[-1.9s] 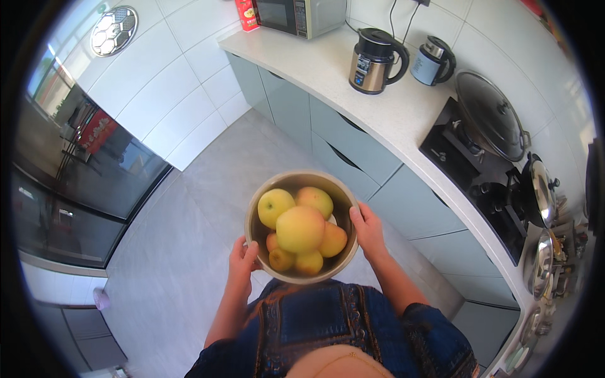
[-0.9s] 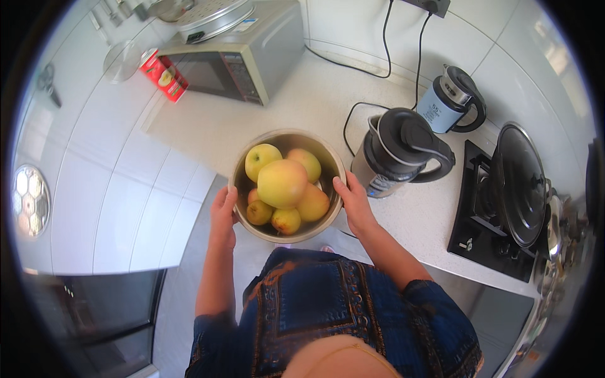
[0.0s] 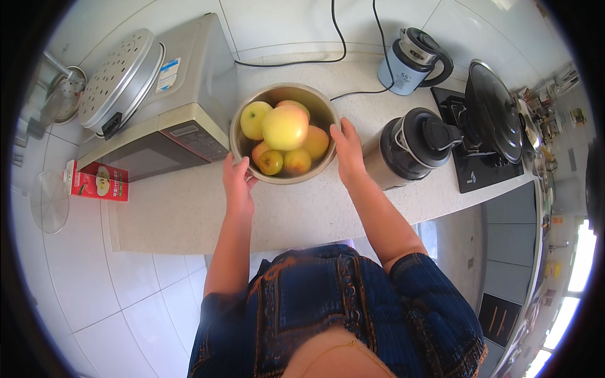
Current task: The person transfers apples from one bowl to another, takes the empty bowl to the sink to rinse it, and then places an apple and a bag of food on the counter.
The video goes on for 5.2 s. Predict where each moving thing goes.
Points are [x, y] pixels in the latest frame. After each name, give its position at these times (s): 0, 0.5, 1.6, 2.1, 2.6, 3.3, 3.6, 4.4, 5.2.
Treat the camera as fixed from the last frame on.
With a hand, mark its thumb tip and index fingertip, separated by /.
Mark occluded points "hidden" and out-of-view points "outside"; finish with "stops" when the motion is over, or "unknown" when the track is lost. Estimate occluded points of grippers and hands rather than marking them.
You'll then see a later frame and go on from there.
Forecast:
steel bowl of apples: [285, 133] [287, 132] [288, 117] [288, 119] [289, 121] [287, 112] stops
large yellow-red apple: [285, 128] [286, 126] [283, 109] [278, 112] [278, 113] [275, 100] [273, 100] [276, 99] [306, 101]
smaller yellow-green apple: [256, 120] [257, 119] [261, 99] [265, 95] [278, 92] [291, 85] stops
left hand: [246, 158]/[240, 150] [266, 173]/[256, 163] [265, 155]/[247, 149] [254, 152]/[243, 144] [258, 154]/[244, 151] [259, 151]/[246, 151] [330, 201]/[326, 193] [294, 103]/[258, 87] [323, 118]/[284, 82]
right hand: [334, 126]/[342, 119] [327, 158]/[327, 150] [343, 227]/[335, 219] [374, 240]/[369, 230] [387, 239]/[382, 229] [395, 238]/[389, 228] [405, 241]/[401, 232] stops

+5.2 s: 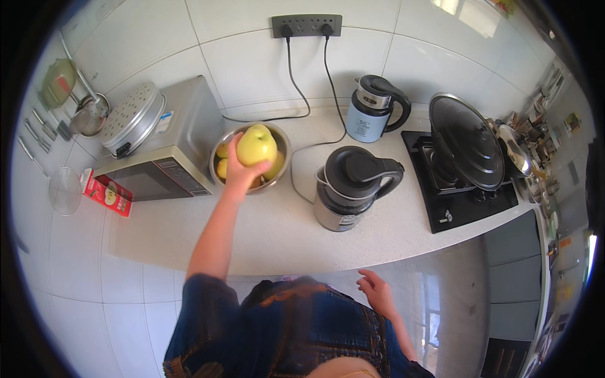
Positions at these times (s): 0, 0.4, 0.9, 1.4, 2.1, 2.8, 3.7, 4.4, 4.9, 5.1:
large yellow-red apple: [256, 149] [254, 175] [260, 166] [260, 166] [202, 156] [241, 162] [260, 165] stops
smaller yellow-green apple: [258, 132] [258, 132] [258, 132] [258, 132] [258, 132] [258, 132] [258, 132] [260, 138] [253, 114] [252, 115]
left hand: [269, 162]/[243, 134] [290, 208]/[219, 151] [288, 193]/[229, 145] [288, 191]/[229, 147] [208, 159]/[189, 151] [258, 170]/[228, 153] [267, 183]/[251, 151] [270, 147]/[253, 128] [262, 131]/[245, 98] [262, 135]/[241, 96]

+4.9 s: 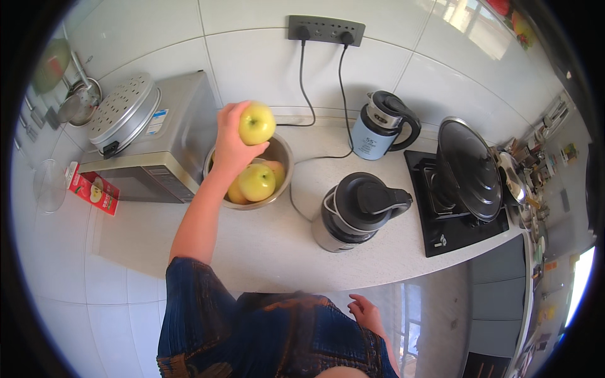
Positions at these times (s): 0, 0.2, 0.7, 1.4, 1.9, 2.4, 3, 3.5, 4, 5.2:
large yellow-red apple: [256, 181] [256, 181] [256, 181] [256, 181] [256, 181] [251, 172] [248, 159] [282, 186] hidden hidden
smaller yellow-green apple: [255, 124] [258, 130] [258, 143] [256, 136] [254, 146] [256, 144] [256, 144] [256, 144] [256, 144] hidden
left hand: [263, 143]/[249, 104] [266, 152]/[248, 106] [265, 167]/[250, 115] [264, 151]/[248, 121] [262, 148]/[243, 128] [268, 179]/[251, 156] [250, 167]/[233, 141] [269, 175]/[267, 159] [376, 305]/[377, 302] [481, 300]/[476, 298]
right hand: [350, 305]/[351, 297] [347, 301]/[347, 292] [346, 300]/[346, 291] [346, 296]/[346, 288] [347, 294]/[346, 285] [345, 291]/[344, 283] [341, 295]/[340, 287] [337, 304]/[337, 296] [360, 334]/[363, 327] [449, 332]/[448, 330]

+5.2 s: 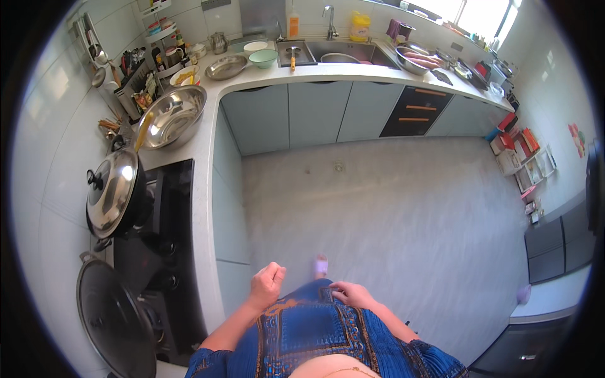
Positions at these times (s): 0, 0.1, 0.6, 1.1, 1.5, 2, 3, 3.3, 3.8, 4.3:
steel ladle with yellow handle: [292, 59] [292, 59] [292, 59] [292, 59] [294, 55] [327, 38] [391, 31] [377, 54] [306, 36] [199, 14]
left hand: [282, 270]/[277, 276] [291, 248]/[289, 247] [302, 166]/[290, 144] [289, 89]/[284, 84] [293, 78]/[286, 72] [328, 61]/[322, 60] [310, 60]/[310, 59] [314, 50]/[313, 49] [301, 42]/[303, 38] [194, 25]/[192, 28]
right hand: [331, 295]/[329, 286] [339, 277]/[338, 270] [348, 179]/[346, 176] [335, 122]/[333, 121] [348, 100]/[346, 100] [332, 57]/[327, 60] [388, 40]/[386, 43] [386, 65]/[386, 70] [324, 47]/[326, 56] [275, 26]/[267, 37]

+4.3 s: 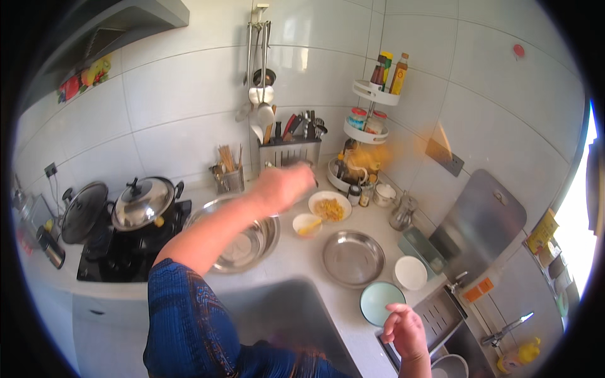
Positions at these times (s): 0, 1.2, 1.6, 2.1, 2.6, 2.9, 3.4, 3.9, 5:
steel ladle with yellow handle: [326, 170] [259, 60] [258, 73] [269, 87] [289, 110] [289, 110] [289, 110] hidden hidden
mint green bowl: [382, 303] [382, 303] [382, 303] [382, 303] [382, 303] [382, 303] [382, 302] [458, 333] outside
left hand: [305, 182]/[302, 183] [260, 64]/[262, 74] [261, 71]/[261, 80] unknown
right hand: [407, 313]/[381, 311] [346, 293]/[342, 289] [346, 295]/[341, 294] [337, 299]/[332, 298] [346, 322]/[341, 318] [364, 349]/[358, 345] [382, 377]/[378, 372] [437, 377]/[449, 370] outside

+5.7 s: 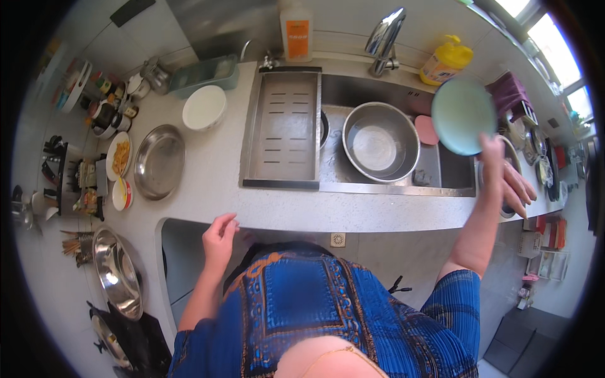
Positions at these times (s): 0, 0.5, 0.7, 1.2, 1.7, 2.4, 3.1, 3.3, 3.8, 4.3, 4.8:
mint green bowl: [464, 116] [404, 124] [312, 130] [301, 132] [285, 141] stops
large steel basin: [117, 274] [117, 274] [117, 274] [117, 274] [117, 274] [117, 274] [141, 269] [198, 242] [429, 137] [471, 133] [477, 143]
left hand: [234, 223]/[236, 216] [237, 232]/[238, 224] [239, 237]/[239, 229] [228, 264]/[228, 257] [212, 292]/[211, 285] [155, 314]/[164, 306] [163, 313]/[164, 305] [199, 304]/[199, 290] [381, 186]/[374, 175] [422, 155]/[420, 121] [425, 160]/[426, 131]
right hand: [481, 133]/[479, 135] [425, 132]/[423, 128] [340, 125]/[343, 122] [314, 122]/[318, 112] [279, 146]/[274, 136] [224, 300]/[219, 297] [285, 292]/[283, 285] [314, 282]/[310, 276] [402, 251]/[399, 245] [424, 251]/[421, 245] [422, 246]/[420, 240]

